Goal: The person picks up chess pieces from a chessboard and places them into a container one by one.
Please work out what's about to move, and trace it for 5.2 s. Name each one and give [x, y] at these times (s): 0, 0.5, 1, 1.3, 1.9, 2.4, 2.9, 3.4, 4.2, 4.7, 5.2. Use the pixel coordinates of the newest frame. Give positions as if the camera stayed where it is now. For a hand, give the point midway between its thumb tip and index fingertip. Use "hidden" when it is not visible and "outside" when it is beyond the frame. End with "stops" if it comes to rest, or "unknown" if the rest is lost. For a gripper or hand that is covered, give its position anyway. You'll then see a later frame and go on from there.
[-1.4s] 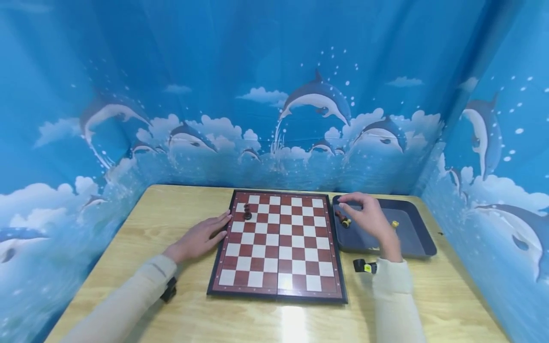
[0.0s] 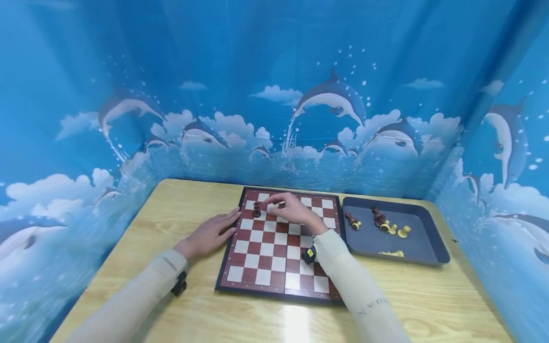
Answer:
dark brown chess piece: [256, 210] [256, 210] [257, 211] [262, 201] [295, 204] [320, 203] [345, 202] [366, 207] [391, 214] [378, 228] [378, 228]
right hand: [265, 207] [253, 209] [254, 205] [262, 194] [292, 199] [319, 198] [344, 196] [366, 198] [390, 207] [391, 216] [397, 209]

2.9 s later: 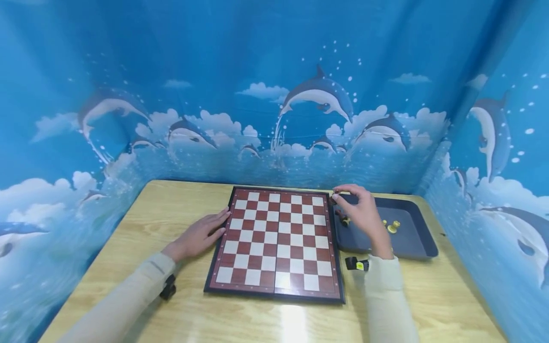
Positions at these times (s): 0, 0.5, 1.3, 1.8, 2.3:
dark brown chess piece: [334, 199] [354, 203] [379, 210] [366, 224] [366, 224]
right hand: [333, 193] [355, 195] [379, 203] [379, 212] [385, 205]

